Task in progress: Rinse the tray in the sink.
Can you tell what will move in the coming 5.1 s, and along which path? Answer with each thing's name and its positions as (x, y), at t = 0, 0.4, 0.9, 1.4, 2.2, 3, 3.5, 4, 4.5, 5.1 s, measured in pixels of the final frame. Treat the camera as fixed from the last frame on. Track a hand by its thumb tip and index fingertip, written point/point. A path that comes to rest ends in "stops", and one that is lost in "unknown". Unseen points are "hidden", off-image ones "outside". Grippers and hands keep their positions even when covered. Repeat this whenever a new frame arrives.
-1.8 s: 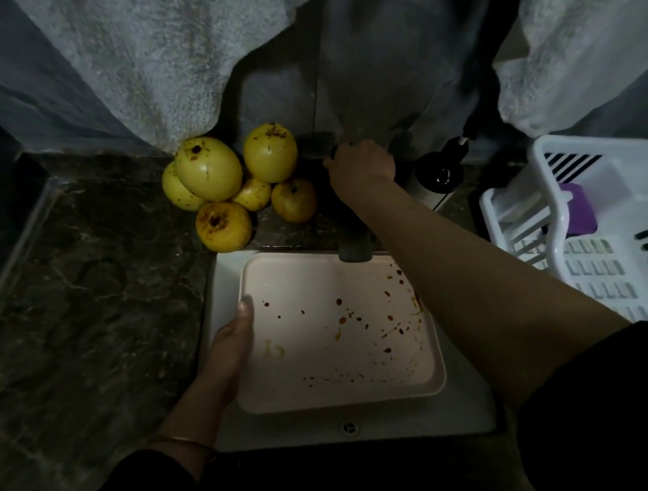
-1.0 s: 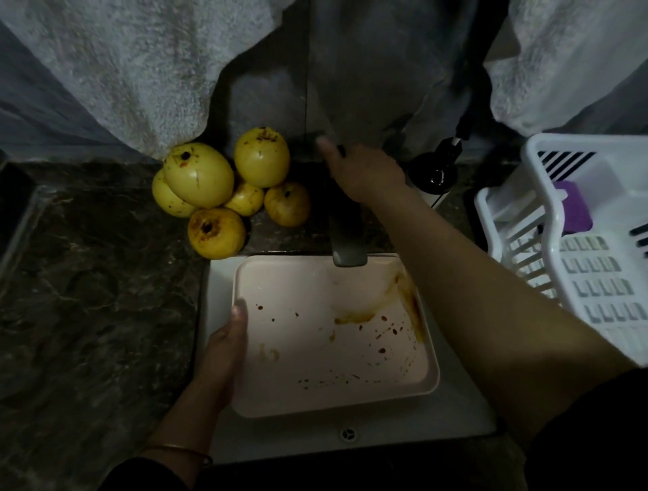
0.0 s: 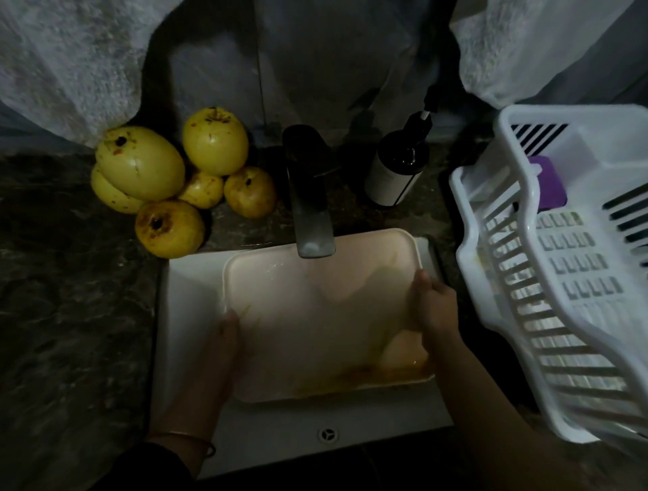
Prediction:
pale pink rectangular tray: (328, 318) (313, 331) (301, 339) (300, 342) (335, 336) (311, 332) (317, 330) (304, 319) (323, 313) (323, 334)
left hand: (231, 309)/(241, 318) (228, 321)/(240, 334) (206, 324)/(232, 327) (206, 321)/(231, 324) (236, 309)/(264, 319) (215, 308)/(244, 313) (221, 306)/(239, 307) (208, 302)/(236, 314) (229, 305)/(235, 324) (218, 338)/(222, 353)
right hand: (420, 270)/(405, 288) (403, 279)/(394, 293) (340, 303)/(356, 273) (340, 308)/(354, 276) (272, 305)/(287, 271) (343, 302)/(348, 268) (300, 324)/(319, 289) (382, 312)/(398, 292) (414, 292)/(405, 304) (415, 313)/(407, 328)

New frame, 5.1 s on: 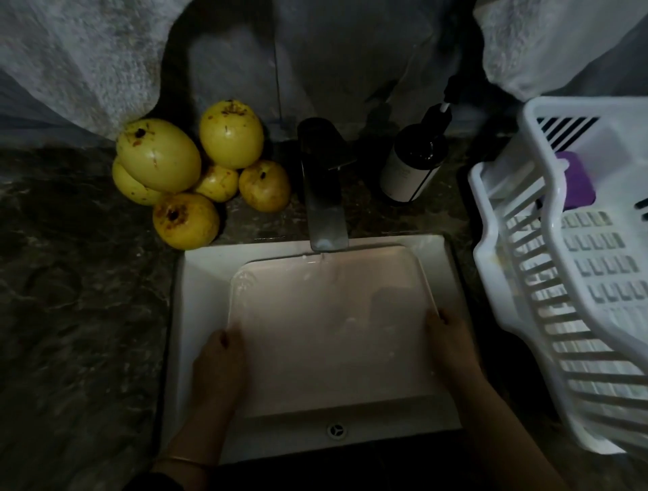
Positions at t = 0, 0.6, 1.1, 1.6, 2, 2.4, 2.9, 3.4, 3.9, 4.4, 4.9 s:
pale pink rectangular tray: (334, 330) (323, 321) (322, 298) (323, 323) (325, 329) (323, 326) (326, 324) (317, 326) (331, 322) (313, 322) (307, 327)
left hand: (230, 329)/(234, 344) (221, 312)/(222, 332) (194, 296)/(225, 315) (224, 301)/(230, 294) (251, 316)/(268, 313) (269, 342)/(278, 342) (258, 342)/(264, 348) (243, 352)/(248, 349) (259, 337)/(279, 322) (248, 345)/(246, 346) (246, 357)/(252, 344)
right hand: (428, 311)/(420, 327) (410, 315)/(406, 315) (411, 300)/(405, 298) (412, 283)/(404, 291) (406, 312)/(408, 297) (388, 275)/(414, 267) (271, 305)/(275, 262) (318, 240)/(334, 236) (230, 292)/(221, 262) (344, 246)/(364, 225) (387, 236)/(408, 242)

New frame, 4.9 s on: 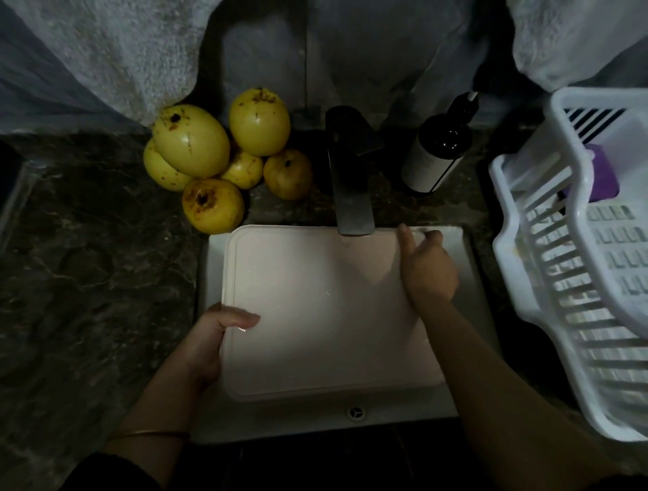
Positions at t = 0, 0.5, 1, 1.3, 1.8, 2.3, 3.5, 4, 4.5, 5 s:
pale pink rectangular tray: (329, 311) (336, 308) (346, 286) (337, 294) (346, 303) (349, 304) (345, 305) (354, 308) (344, 307) (337, 287)
left hand: (274, 336)/(279, 325) (263, 295)/(265, 299) (267, 284)/(273, 286) (257, 287)/(260, 294) (281, 277)/(243, 289) (246, 261)/(248, 290) (301, 307)/(320, 277) (324, 317)/(328, 283) (305, 328)/(309, 293) (298, 296)/(293, 281)
right hand: (408, 225)/(427, 232) (389, 250)/(413, 232) (281, 327)/(283, 286) (385, 255)/(426, 226) (431, 254)/(442, 265) (443, 258)/(439, 279) (259, 248)/(293, 201) (302, 199)/(300, 205) (331, 232)/(333, 228) (345, 229)/(356, 221)

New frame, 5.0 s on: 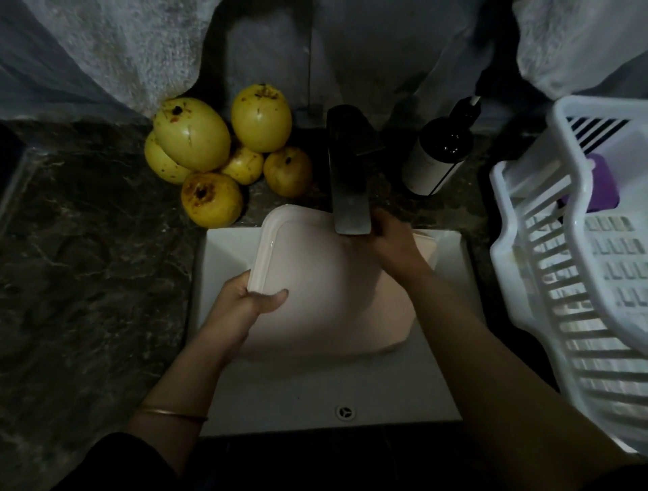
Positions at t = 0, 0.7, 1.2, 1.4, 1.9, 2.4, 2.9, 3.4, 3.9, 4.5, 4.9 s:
pale pink rectangular tray: (332, 286) (348, 271) (328, 318) (336, 318) (341, 312) (343, 308) (336, 310) (341, 309) (333, 307) (354, 304) (350, 306)
left hand: (292, 294)/(288, 278) (255, 267)/(271, 286) (252, 310)/(268, 307) (261, 296)/(277, 292) (258, 286)/(276, 286) (247, 262)/(274, 280) (246, 264)/(271, 283) (250, 264)/(271, 282) (239, 269)/(260, 288) (279, 286)/(237, 286) (252, 278)/(230, 297)
right hand: (342, 228)/(354, 221) (341, 267)/(372, 262) (341, 313)/(338, 314) (355, 289)/(368, 274) (346, 255)/(371, 230) (295, 283)/(298, 255) (388, 251)/(415, 239) (306, 287)/(307, 255) (417, 242)/(432, 245) (420, 221)/(424, 220) (429, 225)/(422, 223)

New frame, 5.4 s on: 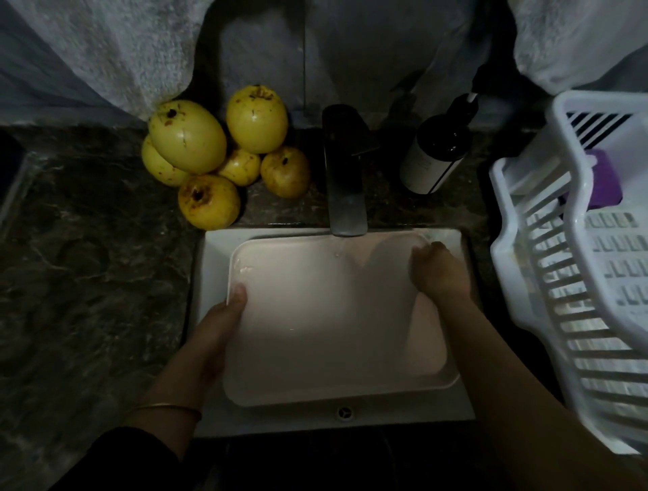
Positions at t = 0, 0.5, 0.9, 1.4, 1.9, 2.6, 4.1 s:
pale pink rectangular tray: (337, 317) (330, 314) (331, 315) (335, 309) (328, 310) (331, 306) (325, 285)
left hand: (245, 284)/(261, 297) (236, 272)/(256, 293) (242, 273)/(260, 287) (239, 269)/(260, 283) (237, 270)/(255, 285) (238, 266)/(255, 284) (220, 251)/(237, 264)
right hand: (416, 246)/(424, 250) (385, 121)/(379, 133) (311, 117)/(343, 93) (323, 124)/(349, 82) (319, 118)/(345, 100) (323, 114)/(345, 107) (342, 241)/(363, 210)

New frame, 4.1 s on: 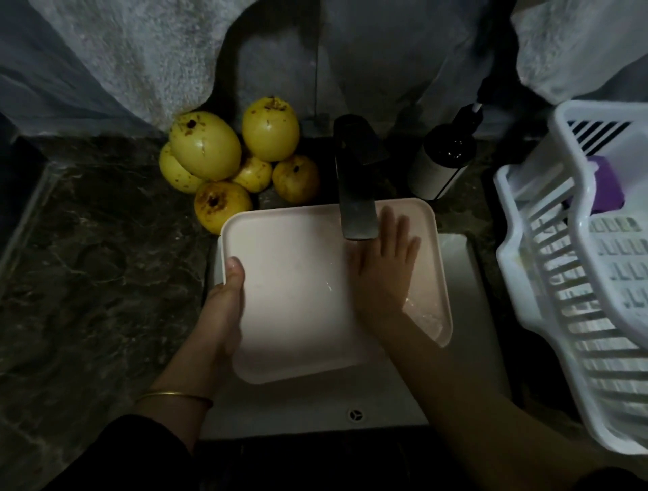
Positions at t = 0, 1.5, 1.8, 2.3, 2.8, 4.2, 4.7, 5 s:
pale pink rectangular tray: (335, 289) (354, 300) (353, 303) (349, 325) (332, 312) (340, 283) (352, 285) (358, 307)
left hand: (234, 256)/(249, 269) (331, 287)/(303, 258) (379, 295)/(356, 256) (250, 281)/(237, 296) (243, 274)/(261, 301) (218, 267)/(238, 260) (227, 271)/(242, 256) (258, 269)/(269, 282)
right hand: (352, 245)/(372, 216) (443, 234)/(439, 253) (444, 242)/(436, 263) (435, 262)/(431, 291) (425, 261)/(422, 273) (468, 261)/(447, 253) (465, 279)/(469, 278) unknown

